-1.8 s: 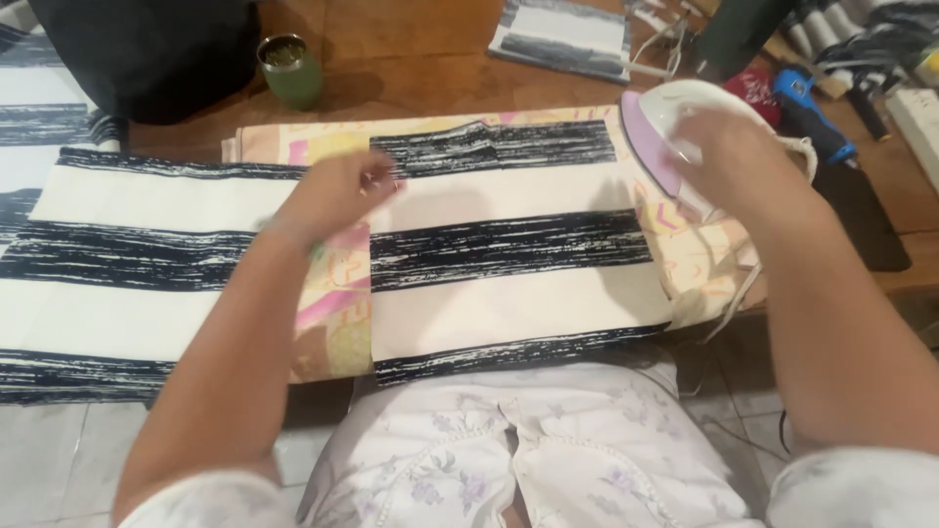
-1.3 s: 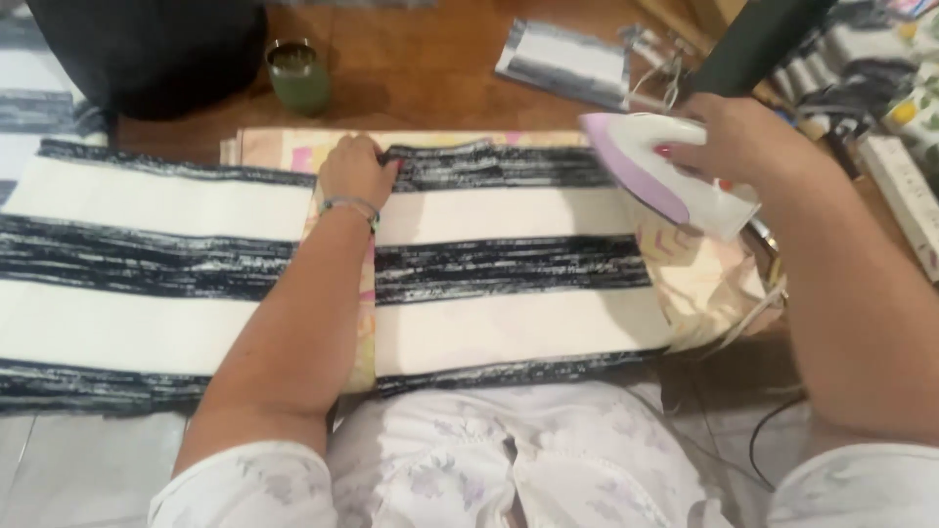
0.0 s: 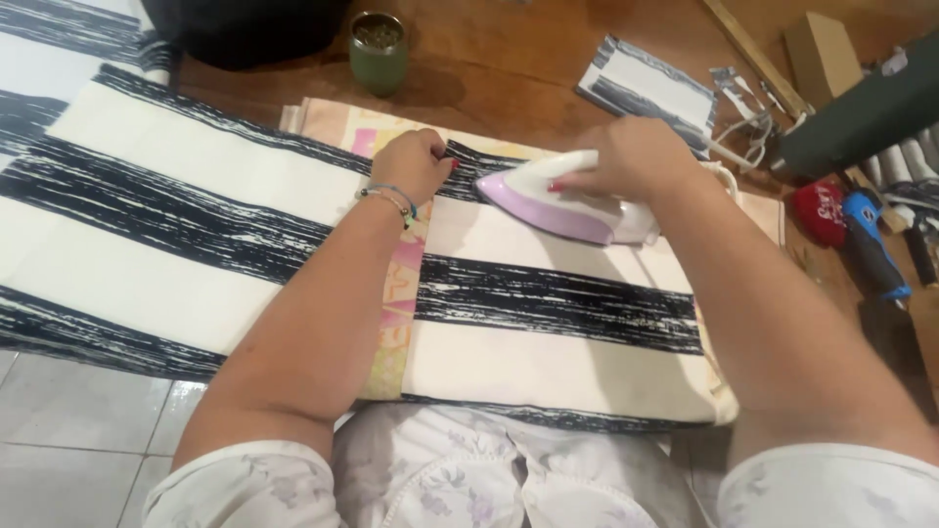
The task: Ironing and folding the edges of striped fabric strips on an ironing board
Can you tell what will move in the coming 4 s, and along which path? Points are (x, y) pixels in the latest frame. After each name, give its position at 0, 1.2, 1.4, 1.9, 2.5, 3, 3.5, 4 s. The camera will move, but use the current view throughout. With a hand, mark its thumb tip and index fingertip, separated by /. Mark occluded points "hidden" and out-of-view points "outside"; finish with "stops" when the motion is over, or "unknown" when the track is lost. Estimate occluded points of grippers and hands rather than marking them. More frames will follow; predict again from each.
white and lilac iron: (569, 202) (527, 306) (518, 232) (572, 207) (707, 235) (751, 248) (745, 243) (745, 243)
left hand: (451, 164)/(441, 156) (439, 113)/(443, 109) (424, 115)/(432, 110) (413, 128)/(430, 119) (432, 133)/(447, 123) (469, 170)/(436, 151) (508, 176)/(510, 155) (510, 186)/(512, 161)
right hand: (551, 188)/(575, 161) (521, 311)/(558, 283) (496, 218)/(540, 200) (535, 180)/(588, 180) (697, 211)/(697, 178) (729, 200)/(783, 248) (647, 221)/(679, 129) (564, 260)/(566, 238)

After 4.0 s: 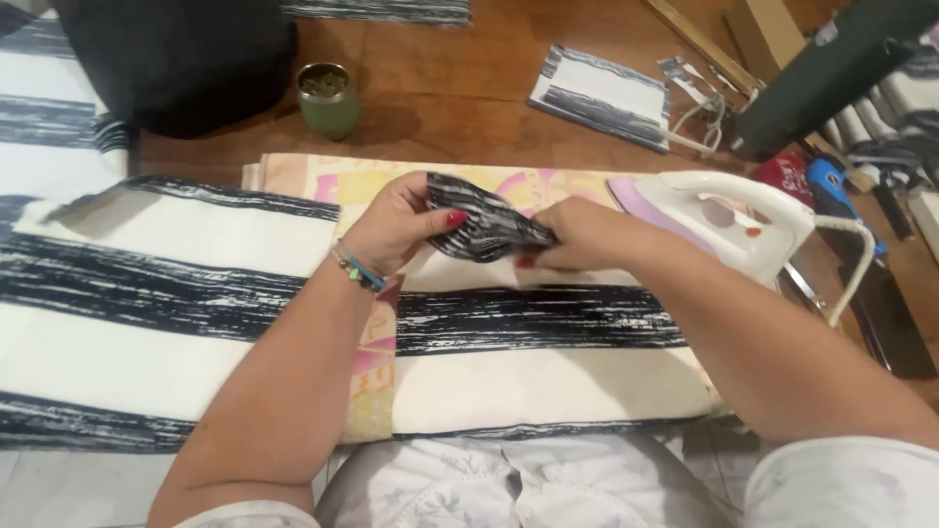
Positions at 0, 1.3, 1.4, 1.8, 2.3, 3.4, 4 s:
black and white striped fabric piece: (536, 311) (571, 81) (571, 81) (571, 81) (571, 81) hidden hidden
black and white striped fabric piece: hidden (128, 312) (118, 307) (115, 304) (115, 302) (104, 310) (104, 304)
left hand: (469, 216)/(468, 191) (288, 208)/(289, 194) (285, 209)/(286, 199) (298, 207)/(292, 198) (297, 207)/(289, 199) (320, 214)/(319, 200) (310, 207)/(310, 212)
right hand: (535, 279)/(534, 256) (537, 258)/(535, 240) (535, 257)/(534, 240) (538, 260)/(537, 246) stops

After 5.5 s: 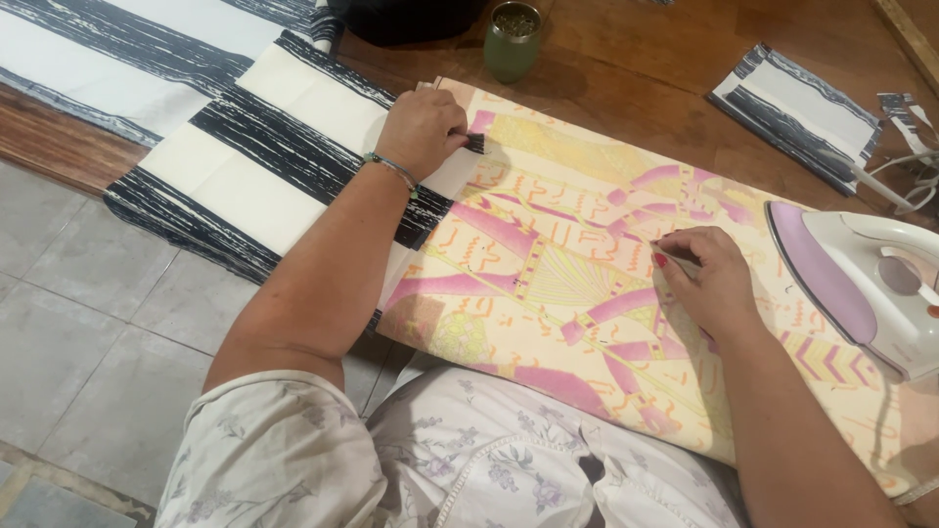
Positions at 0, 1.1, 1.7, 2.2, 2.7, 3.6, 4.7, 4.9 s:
black and white striped fabric piece: (296, 155) (311, 180) (330, 182) (427, 177) (624, 166) (802, 94) (674, 227) (681, 226)
left hand: (465, 134)/(459, 136) (402, 247)/(395, 247) (275, 104)/(282, 110) unknown
right hand: (662, 259)/(661, 246) (663, 257)/(661, 245) (668, 263)/(665, 250) (665, 263)/(666, 246) (692, 248)/(741, 196) outside outside (903, 264)/outside

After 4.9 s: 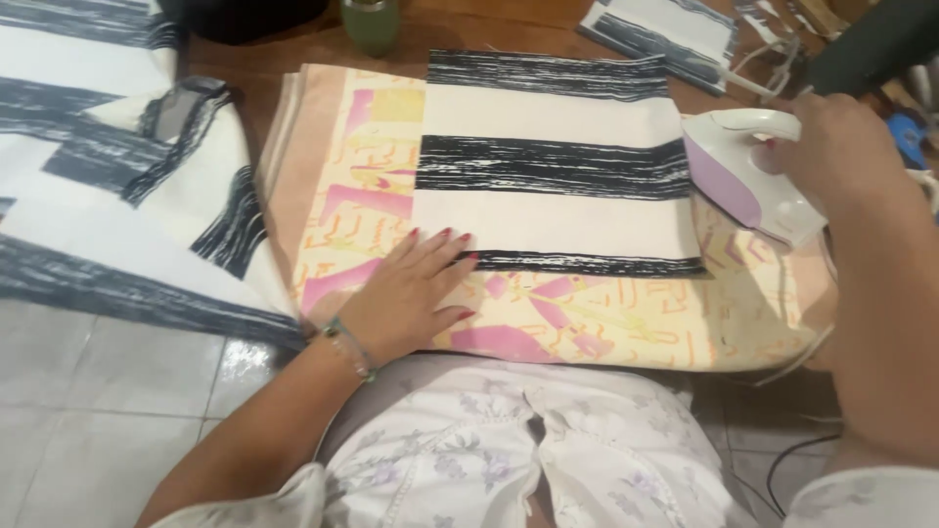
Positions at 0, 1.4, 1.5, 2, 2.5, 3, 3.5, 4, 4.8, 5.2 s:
white and lilac iron: (751, 173) (707, 272) (715, 275) (711, 269) (609, 256) (467, 264) (557, 267) (660, 274) (471, 241) (587, 159)
black and white striped fabric piece: (552, 166) (545, 180) (543, 179) (543, 173) (532, 170) (546, 170) stops
left hand: (466, 313)/(473, 259) (428, 259)/(386, 251) (434, 259)/(395, 257) (403, 242)/(399, 221) (428, 281)/(427, 260) (332, 239)/(343, 219) (335, 221)/(356, 218) (325, 225)/(356, 225) stops
right hand: (763, 152)/(791, 110) (728, 233)/(765, 268) (734, 231)/(771, 274) (713, 239)/(762, 278) (602, 228)/(653, 252) (430, 230)/(501, 241) (532, 223)/(594, 255) (653, 233)/(714, 281) (433, 196)/(504, 222) (574, 85)/(617, 137)

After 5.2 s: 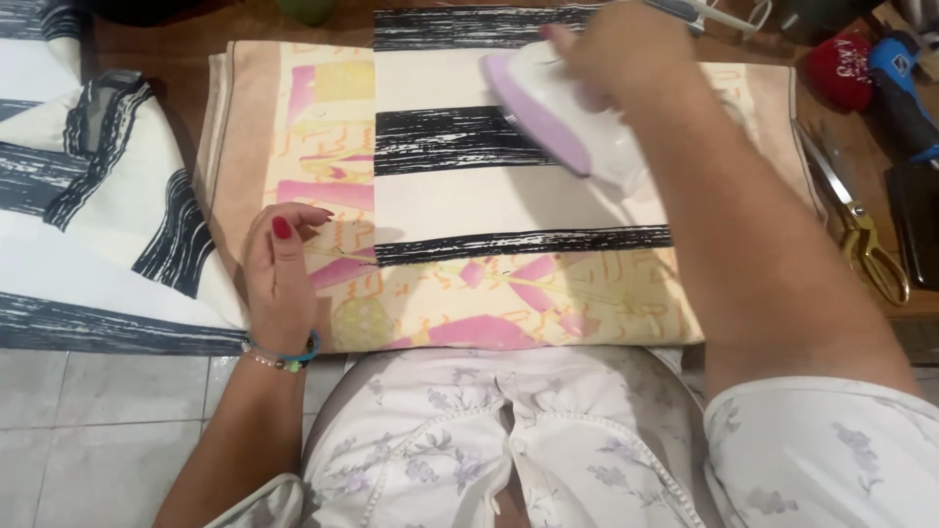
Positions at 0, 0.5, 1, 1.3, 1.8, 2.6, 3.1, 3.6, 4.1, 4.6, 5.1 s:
white and lilac iron: (565, 114) (651, 166) (642, 191) (607, 105) (464, 92) (680, 191) (735, 108) (765, 111) stops
black and white striped fabric piece: (491, 139) (491, 139) (491, 139) (491, 139) (491, 139) (491, 139) (491, 139) (491, 139) (538, 144) (540, 138) (548, 198)
left hand: (276, 219)/(319, 217) (284, 217)/(323, 219) (285, 215)/(326, 220) (293, 215)/(335, 225) (289, 214)/(328, 218) (295, 217)/(324, 212) (336, 233)/(339, 239) (373, 255)/(377, 247) (412, 246)/(412, 239) (405, 236)/(410, 225) (409, 318)/(415, 309)
right hand: (544, 29)/(596, 86) (624, 115)/(667, 155) (614, 146)/(643, 168) (582, 38)/(635, 90) (419, 17)/(472, 60) (665, 136)/(700, 175) (747, 12)/(774, 92) (669, 223)/(670, 178) (649, 258)/(639, 227) (658, 238)/(643, 227) (681, 320)/(664, 308)

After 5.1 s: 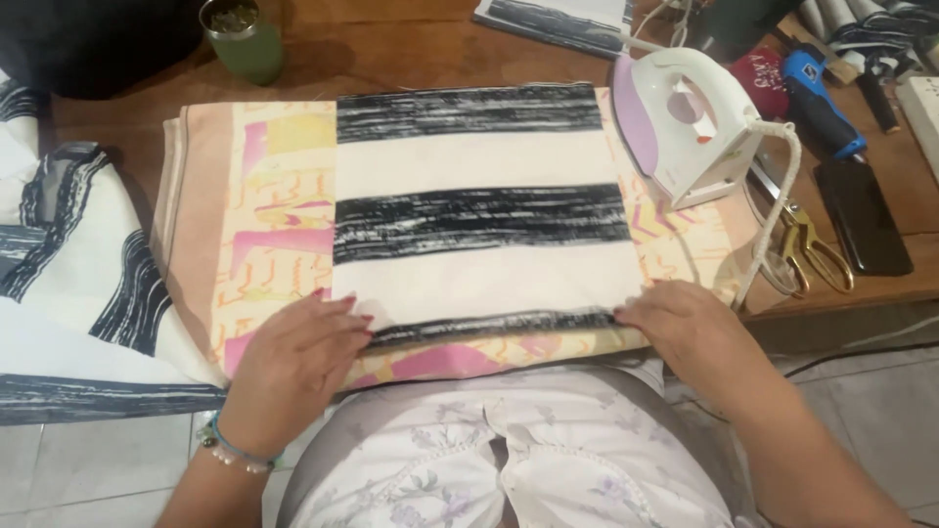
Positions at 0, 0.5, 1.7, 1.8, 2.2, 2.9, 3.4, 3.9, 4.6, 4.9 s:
white and lilac iron: (682, 123) (682, 123) (568, 260) (568, 233) (574, 130) (386, 184) (433, 180) (599, 148) (629, 162) (675, 131)
black and white striped fabric piece: (478, 220) (486, 263) (483, 254) stops
left hand: (365, 349)/(371, 340) (376, 417)/(379, 394) (343, 276)/(336, 233) (342, 275)/(337, 231) (337, 273)/(333, 234) (292, 266)/(269, 217) (316, 263)/(292, 225) (331, 267)/(303, 228) (333, 268)/(308, 231) (330, 255)/(309, 226)
right hand: (636, 325)/(618, 315) (652, 370)/(638, 354) (571, 242)/(599, 206) (565, 217)/(601, 185) (550, 103)/(608, 106) (344, 167)/(404, 165) (397, 154)/(451, 149) (576, 122)/(625, 136) (609, 125)/(669, 146) (672, 65)/(729, 75)

